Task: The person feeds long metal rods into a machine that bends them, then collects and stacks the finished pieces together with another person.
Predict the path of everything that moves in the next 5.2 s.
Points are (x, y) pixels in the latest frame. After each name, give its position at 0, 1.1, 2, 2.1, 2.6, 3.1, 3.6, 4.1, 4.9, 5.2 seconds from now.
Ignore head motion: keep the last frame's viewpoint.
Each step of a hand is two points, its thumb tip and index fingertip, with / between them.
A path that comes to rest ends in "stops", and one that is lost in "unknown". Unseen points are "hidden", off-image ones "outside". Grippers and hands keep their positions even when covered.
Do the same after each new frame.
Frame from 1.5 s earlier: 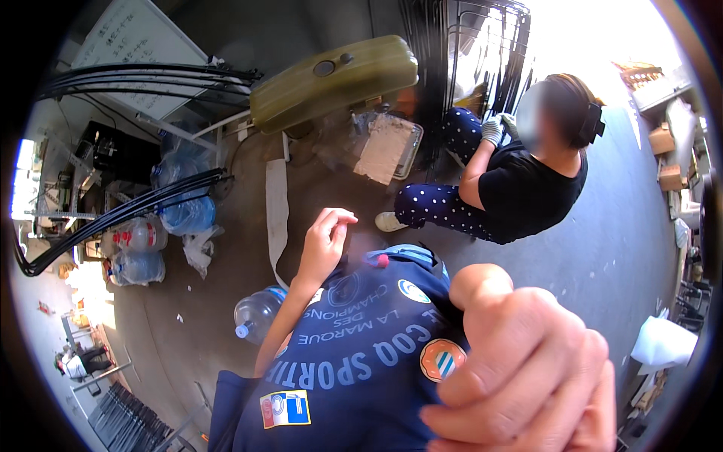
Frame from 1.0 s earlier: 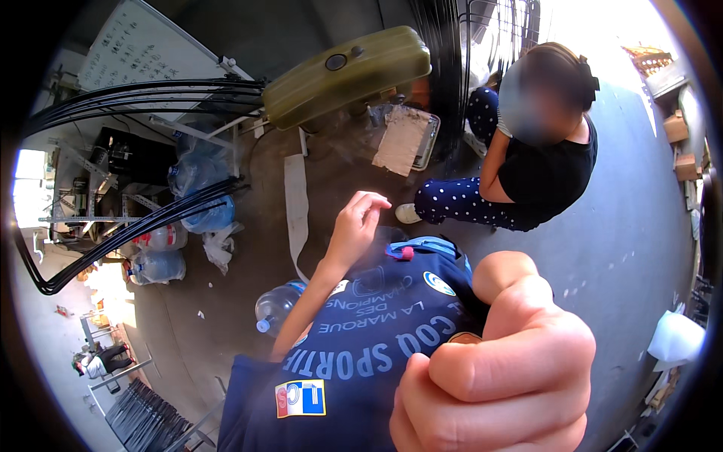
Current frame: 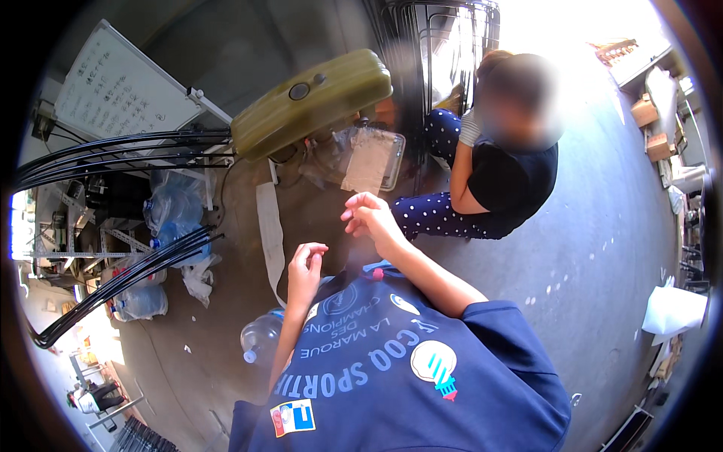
smartphone with gold-edged case: hidden hidden hidden hidden (276, 303) (339, 211) stops
left hand: (319, 252)/(325, 249) (333, 251)/(338, 249) (323, 300)/(324, 289) (321, 299)/(321, 291) (258, 300)/(261, 303) (347, 267)/(331, 217) (363, 277)/(338, 215) (308, 230)/(331, 209) (325, 244)/(333, 212) unknown
right hand: (355, 212)/(349, 206) (347, 221)/(341, 215) (354, 226)/(348, 221) (355, 229)/(349, 224) (351, 231)/(343, 229) (373, 182)/(349, 178) (376, 185)/(348, 192) (369, 178)/(349, 179) (369, 182)/(347, 186) (372, 182)/(347, 192)

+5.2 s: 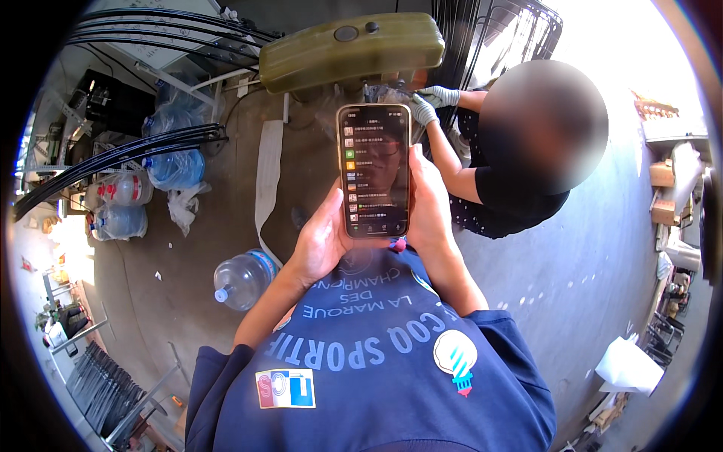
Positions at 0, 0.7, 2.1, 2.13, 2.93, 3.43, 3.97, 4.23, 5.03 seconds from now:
smartphone with gold-edged case: (374, 171) (373, 170) (411, 169) (411, 170) (411, 171) (413, 169) (410, 168) (395, 180) (323, 255)
right hand: (416, 147)/(385, 149) (416, 147)/(385, 147) (436, 165)/(418, 163) (436, 165)/(417, 163) (435, 164)/(417, 163) (438, 161)/(419, 161) (435, 161)/(417, 160) (422, 171)/(404, 174) (378, 213)/(371, 200)

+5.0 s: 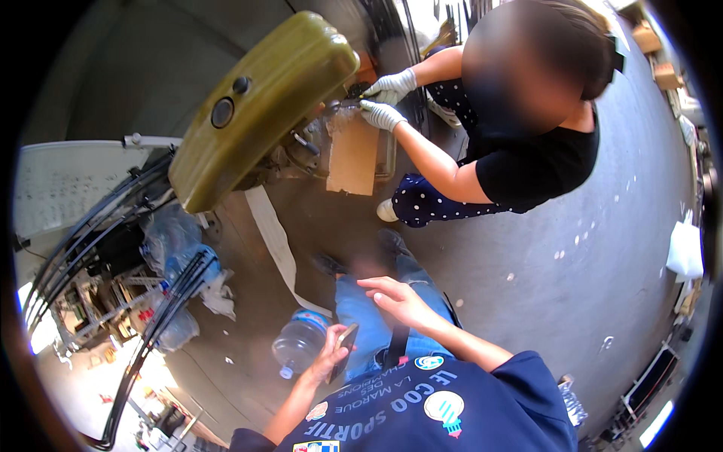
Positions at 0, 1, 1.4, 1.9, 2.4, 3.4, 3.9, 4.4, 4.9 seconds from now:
left hand: (345, 350)/(347, 328) (337, 382)/(344, 368) (337, 374)/(345, 362) (296, 320)/(292, 303) (421, 311)/(413, 307) (411, 314)/(407, 310) unknown
right hand: (375, 297)/(362, 282) (304, 344)/(290, 339) (304, 339)/(289, 335) (313, 306)/(299, 288) (330, 316)/(294, 313) (306, 322)/(286, 330) (305, 322)/(284, 333) (300, 322)/(281, 333) (296, 324)/(278, 331)

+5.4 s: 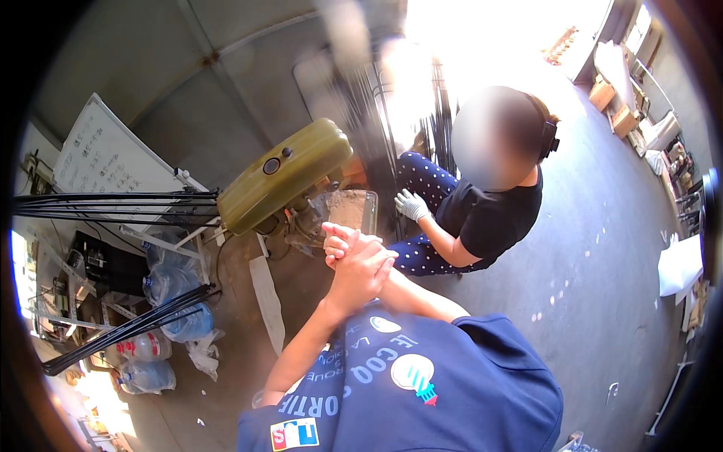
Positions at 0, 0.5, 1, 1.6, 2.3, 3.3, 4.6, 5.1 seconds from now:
bent black metal rod: hidden hidden hidden hidden hidden hidden (258, 211) (305, 235)
left hand: (388, 261)/(392, 255) (384, 272)/(385, 265) (389, 278)/(389, 273) (375, 259)/(384, 248) (359, 258)/(370, 253) (366, 267)/(377, 265) (208, 263)/(200, 251) (285, 319)/(280, 336)
right hand: (338, 226)/(322, 226) (327, 239)/(314, 241) (338, 244)/(322, 246) (360, 236)/(348, 242) (386, 237)/(372, 246) (383, 239)/(370, 248) (283, 203)/(266, 212) (300, 251)/(291, 258)

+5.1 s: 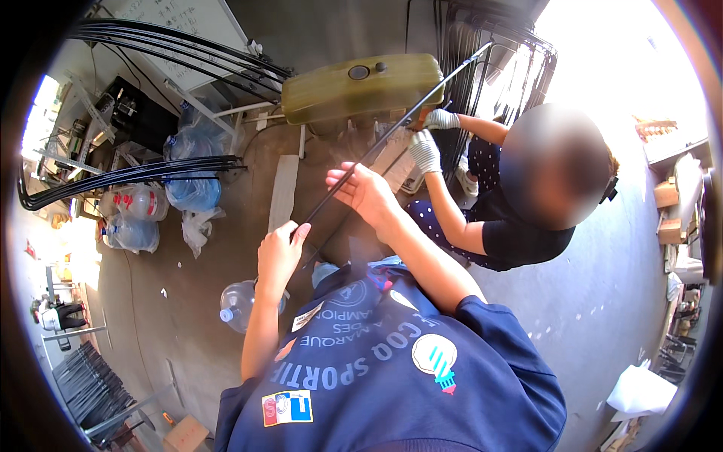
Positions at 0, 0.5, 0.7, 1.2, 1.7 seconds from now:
left hand: (309, 225)/(294, 240) (309, 242)/(295, 260) (315, 246)/(302, 263) stops

